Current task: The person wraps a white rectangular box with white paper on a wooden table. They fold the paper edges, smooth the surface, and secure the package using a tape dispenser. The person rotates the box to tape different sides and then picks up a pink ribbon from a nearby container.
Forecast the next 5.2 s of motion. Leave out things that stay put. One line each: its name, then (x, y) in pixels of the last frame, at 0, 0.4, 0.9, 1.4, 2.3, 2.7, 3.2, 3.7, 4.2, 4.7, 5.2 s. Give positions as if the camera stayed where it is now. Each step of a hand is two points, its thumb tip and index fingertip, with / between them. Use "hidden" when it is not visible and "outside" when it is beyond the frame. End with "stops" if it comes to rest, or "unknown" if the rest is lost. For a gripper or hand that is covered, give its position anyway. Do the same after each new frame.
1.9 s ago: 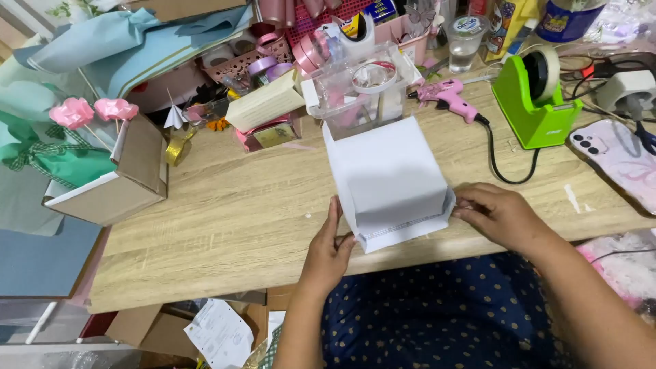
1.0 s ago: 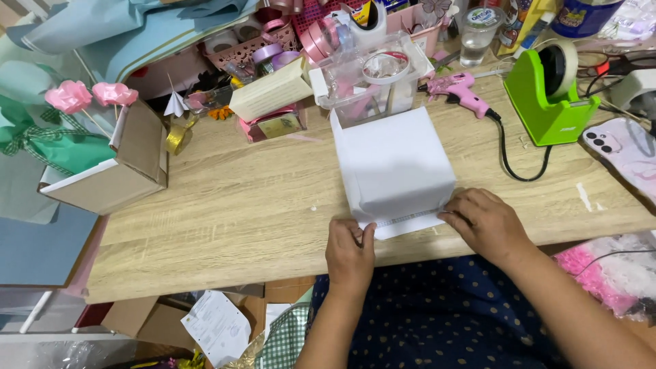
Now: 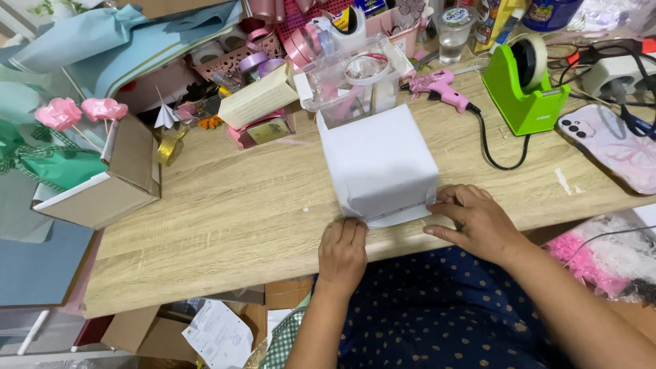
box wrapped in white paper: (379, 166) (379, 169) (387, 174) (397, 174) (386, 152) stops
left hand: (364, 226)/(364, 227) (363, 233)/(365, 235) (375, 237)/(369, 234) (370, 219)/(368, 221) (341, 171)/(315, 150) (339, 176)/(347, 166) (427, 192)/(411, 159) (441, 189)/(415, 158) (430, 192)/(419, 156) (426, 191)/(420, 156) (422, 191)/(421, 157)
right hand: (427, 228)/(429, 210) (436, 214)/(433, 210) (449, 204)/(446, 203) (453, 194)/(458, 196) (436, 144)/(448, 118) (434, 146)/(437, 141) (437, 144)/(437, 137) (557, 84)/(564, 93) (558, 77)/(554, 86) (545, 115)/(541, 120) (537, 119)/(534, 123)

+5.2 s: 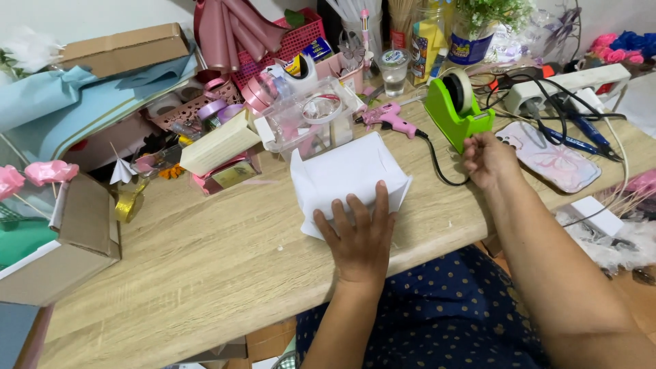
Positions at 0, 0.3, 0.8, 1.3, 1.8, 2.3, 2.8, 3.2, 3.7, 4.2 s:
box wrapped in white paper: (350, 181) (349, 183) (350, 185) (349, 185) (349, 180) (353, 184) (353, 185) (353, 184) (351, 195) (350, 193)
left hand: (389, 212)/(382, 181) (388, 207)/(380, 183) (387, 215)/(375, 192) (379, 213)/(369, 193) (361, 221)/(346, 200) (358, 220)/(350, 209) (361, 221)/(350, 210) (362, 226)/(354, 210) (363, 238)/(359, 219) (359, 241)/(358, 223)
right hand: (476, 135)/(474, 139) (455, 127)/(452, 133) (383, 186)/(397, 180) (390, 181)/(398, 167) (389, 151)/(401, 152) (472, 105)/(480, 112) (493, 126)/(488, 130) (473, 134)/(475, 138) (328, 214)/(339, 220) (333, 207)/(348, 200)

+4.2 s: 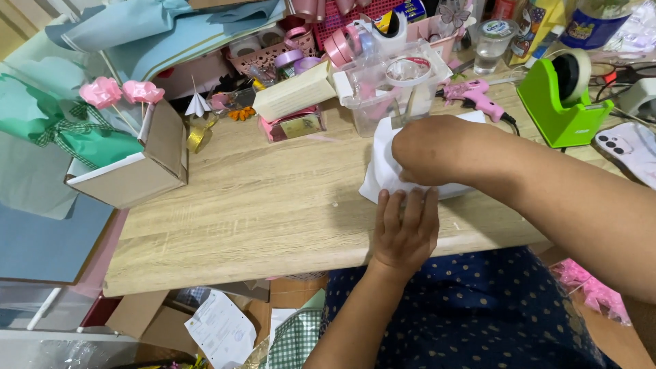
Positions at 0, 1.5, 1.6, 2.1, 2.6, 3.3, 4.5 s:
box wrapped in white paper: (428, 160) (434, 191) (424, 176) (432, 158) (432, 160) (431, 164) (427, 166)
left hand: (429, 210)/(433, 191) (408, 214)/(406, 200) (426, 216)/(426, 217) (446, 193)/(449, 195) (461, 191)/(461, 191) (451, 194)/(444, 185) (442, 192)/(445, 189)
right hand: (404, 173)/(422, 169) (496, 215)/(478, 176) (488, 195)/(476, 171) (600, 94)/(603, 104) (607, 112)/(609, 134) (482, 204)/(482, 214) (461, 201)/(478, 188)

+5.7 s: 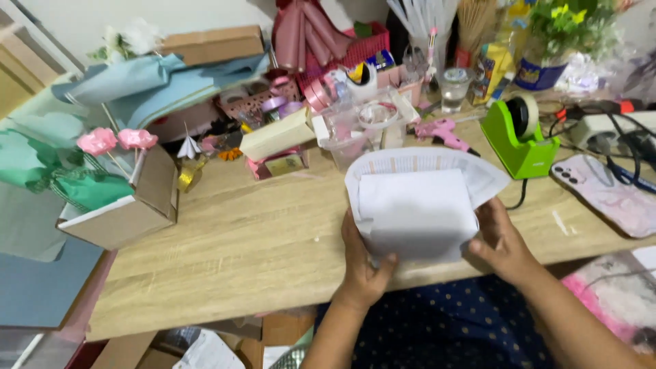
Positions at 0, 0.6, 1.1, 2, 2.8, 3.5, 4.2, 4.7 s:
box wrapped in white paper: (418, 208) (411, 211) (416, 210) (414, 211) (417, 216) (421, 227) stops
left hand: (394, 256)/(346, 214) (369, 243)/(349, 204) (410, 245)/(367, 201) (375, 194)/(385, 195) (386, 185)/(382, 178) (380, 195)/(386, 185) (410, 264)/(388, 192) (405, 260)/(400, 206)
right hand: (462, 242)/(476, 183) (442, 237)/(446, 190) (441, 237)/(445, 194) (429, 235)/(423, 200) (425, 179)/(419, 158) (430, 188)/(422, 182) (444, 267)/(419, 181) (440, 258)/(420, 197)

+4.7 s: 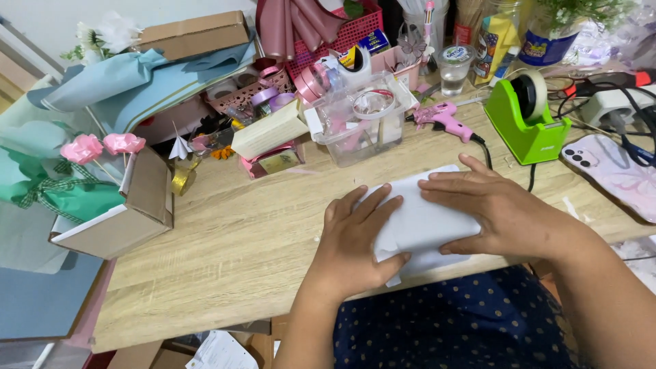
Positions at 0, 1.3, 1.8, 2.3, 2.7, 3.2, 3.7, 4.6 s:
box wrapped in white paper: (422, 220) (415, 212) stops
left hand: (407, 260)/(398, 202) (419, 254)/(408, 231) (428, 250)/(417, 240) (425, 250)/(417, 239) (427, 252)/(417, 240) (428, 249)/(420, 240) (429, 250)/(419, 240) (443, 246)/(430, 239)
right hand: (444, 255)/(420, 190) (568, 102)/(577, 91) (544, 112)/(554, 119) (563, 129)/(562, 137) (545, 141)/(541, 145) (489, 147)/(490, 159) (416, 217)/(443, 210) (491, 195)/(493, 168)

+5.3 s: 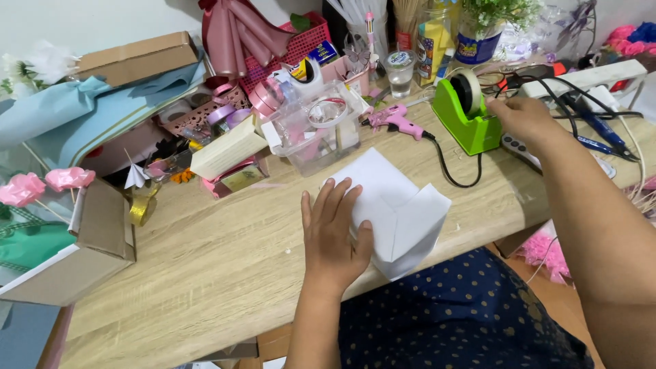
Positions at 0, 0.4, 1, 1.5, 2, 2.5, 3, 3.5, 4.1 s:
box wrapped in white paper: (387, 210) (386, 210) (384, 210) (387, 211) (388, 214) (388, 212) (389, 210) (371, 210) (379, 230)
left hand: (365, 222)/(360, 191) (364, 222)/(358, 193) (363, 221)/(356, 192) (363, 221)/(357, 191) (365, 225)/(353, 200) (363, 225)/(355, 193) (357, 201)/(332, 170) (351, 232)/(302, 205) (364, 271)/(305, 214)
right hand: (488, 100)/(503, 106) (505, 98)/(505, 113) (486, 129)/(489, 135) (412, 138)/(430, 157) (360, 181)/(387, 177) (364, 179)/(394, 159) (447, 262)/(445, 241) (432, 215)/(420, 187) (429, 240)/(420, 195)

